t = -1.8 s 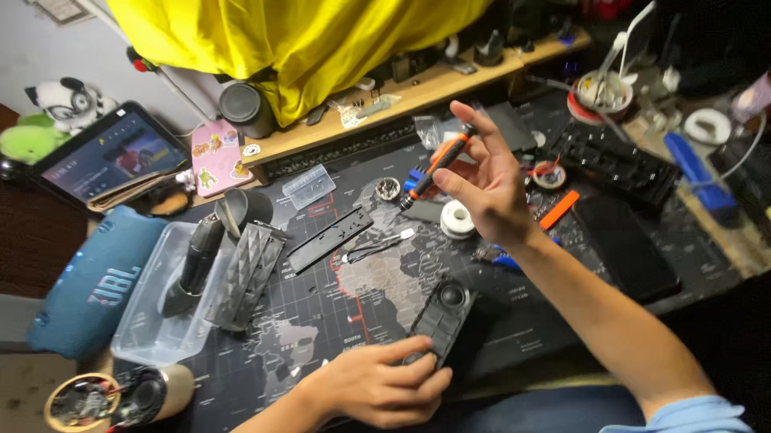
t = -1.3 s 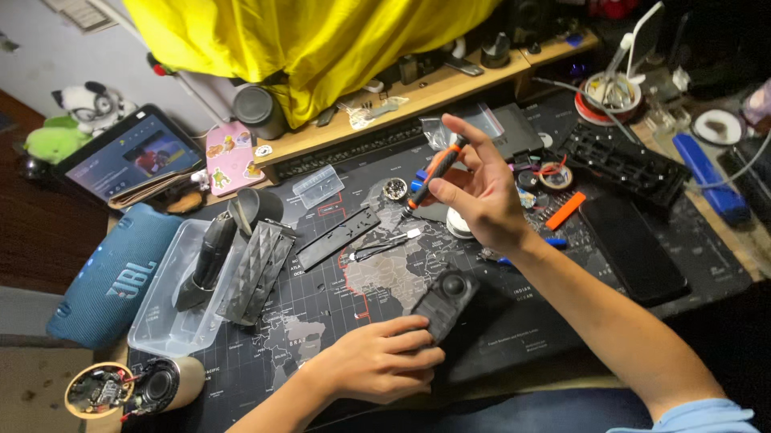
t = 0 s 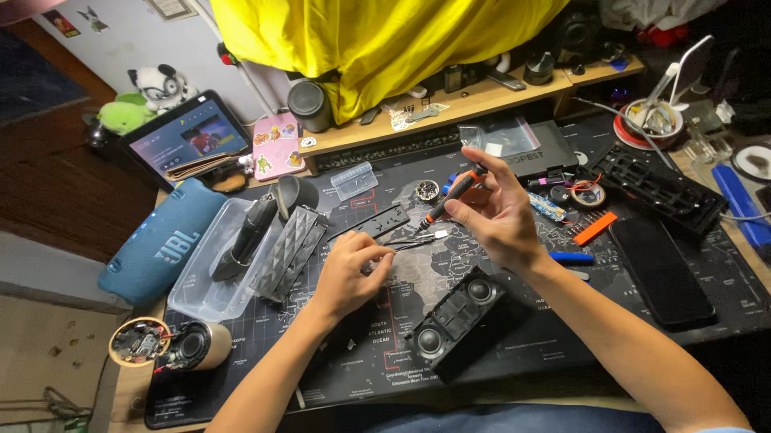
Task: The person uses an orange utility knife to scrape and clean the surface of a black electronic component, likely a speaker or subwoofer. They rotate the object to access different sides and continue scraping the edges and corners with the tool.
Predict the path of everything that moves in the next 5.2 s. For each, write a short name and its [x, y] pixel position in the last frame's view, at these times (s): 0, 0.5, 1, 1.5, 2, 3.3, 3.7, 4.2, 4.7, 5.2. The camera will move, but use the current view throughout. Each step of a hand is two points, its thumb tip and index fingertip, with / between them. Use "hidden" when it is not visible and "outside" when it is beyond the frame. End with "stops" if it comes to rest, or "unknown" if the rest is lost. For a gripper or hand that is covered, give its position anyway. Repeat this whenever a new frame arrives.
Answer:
orange and black screwdriver: [451, 198] [432, 222] [433, 220] [431, 224] [438, 227] [451, 209] [440, 222] [435, 225] [432, 232] [428, 234]
black twin-driver speaker module: [454, 320] [454, 320] [454, 320] [454, 320] [454, 320] [401, 281] stops
left hand: [392, 256]/[393, 258] [403, 263]/[406, 261] [406, 265]/[409, 262] [401, 263]/[406, 257] [408, 269]/[410, 253] [402, 305]/[405, 250] [415, 300]/[409, 257] [416, 297]/[408, 258] [416, 301]/[406, 260] [429, 293]/[417, 257]
right hand: [450, 208]/[469, 147] [430, 235]/[440, 174] [433, 231]/[444, 170] [427, 237]/[443, 176] [432, 243]/[450, 179] [446, 217]/[452, 174] [435, 233]/[435, 195] [432, 237]/[428, 200] [429, 241]/[423, 206] [426, 243]/[414, 212]

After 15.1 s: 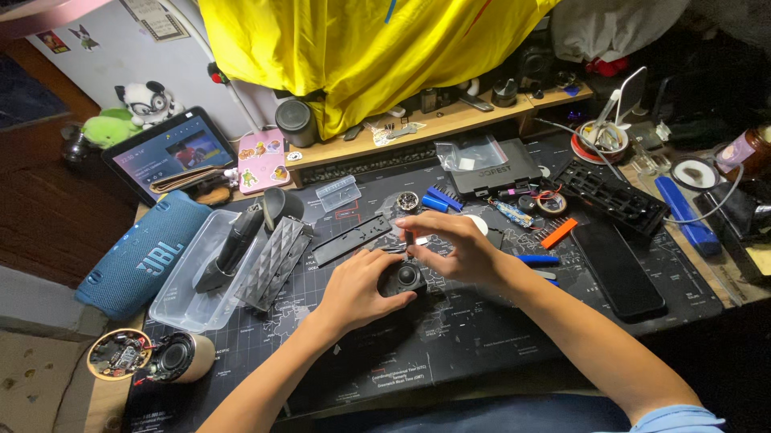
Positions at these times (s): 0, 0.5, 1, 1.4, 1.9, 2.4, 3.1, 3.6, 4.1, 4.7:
orange and black screwdriver: [408, 241] [408, 240] [408, 240] [409, 236] [411, 237] [410, 237] [413, 226] [431, 206] [434, 203] [425, 224]
left hand: [413, 296]/[401, 261] [412, 296]/[400, 262] [413, 296]/[401, 261] [413, 296]/[400, 261] [412, 297]/[400, 262] [412, 296]/[400, 262] [370, 242]/[373, 227] [356, 226]/[356, 232] [370, 228]/[368, 228] [395, 260]/[393, 264]
right hand: [405, 249]/[394, 221] [411, 245]/[393, 217] [407, 249]/[393, 218] [407, 247]/[393, 209] [408, 246]/[395, 210] [405, 249]/[397, 210] [406, 245]/[406, 206] [423, 218]/[442, 169] [421, 219]/[450, 164] [414, 243]/[448, 188]

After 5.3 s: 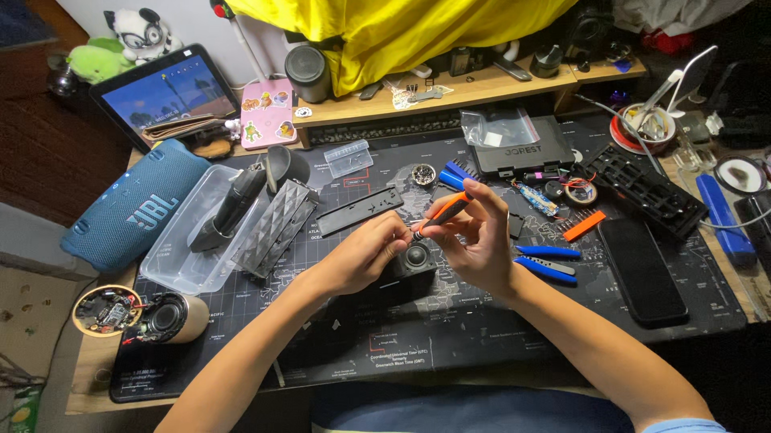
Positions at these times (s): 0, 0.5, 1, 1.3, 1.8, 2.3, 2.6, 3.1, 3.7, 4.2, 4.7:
orange and black screwdriver: [442, 213] [436, 215] [445, 210] [445, 210] [425, 232] [423, 234] [423, 235] [420, 237] [420, 247] [426, 241] [426, 240]
left hand: [407, 242]/[403, 246] [409, 244]/[403, 247] [404, 295]/[397, 236] [392, 287]/[397, 245] [393, 282]/[403, 240] [394, 283]/[403, 239] [395, 283]/[402, 239] [394, 284]/[402, 240] [396, 284]/[403, 239] [393, 287]/[400, 243] [404, 286]/[402, 241]
right hand: [427, 232]/[471, 177] [425, 234]/[453, 181] [429, 229]/[459, 173] [430, 230]/[459, 172] [415, 248]/[417, 203] [415, 250]/[415, 208] [415, 251]/[416, 211] [413, 253]/[411, 213] [413, 260]/[408, 232] [430, 245]/[416, 217] [429, 247]/[416, 220]

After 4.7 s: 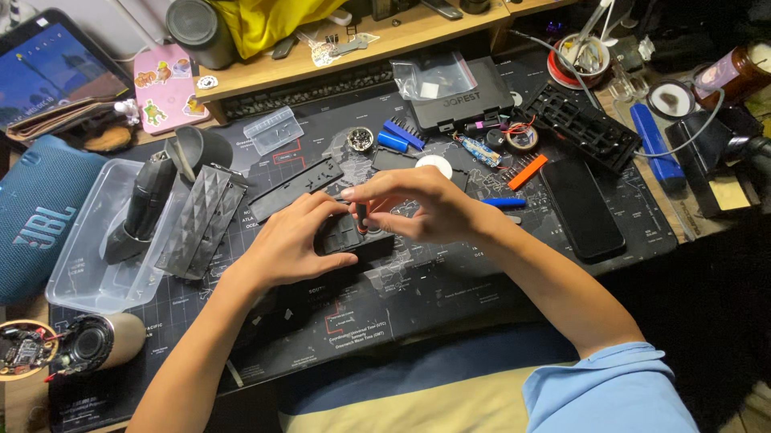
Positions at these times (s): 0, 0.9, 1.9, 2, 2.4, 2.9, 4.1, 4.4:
left hand: [353, 261]/[345, 214] [356, 262]/[346, 213] [454, 328]/[446, 302] [456, 332]/[444, 309] [471, 407]/[481, 389] [336, 198]/[336, 196] [358, 260]/[358, 206] [359, 261]/[359, 214]
right hand: [366, 220]/[345, 194] [361, 222]/[337, 199] [366, 225]/[342, 205] [367, 224]/[341, 202] [364, 230]/[341, 206] [357, 222]/[338, 202] [353, 226]/[341, 206] [350, 228]/[342, 205]

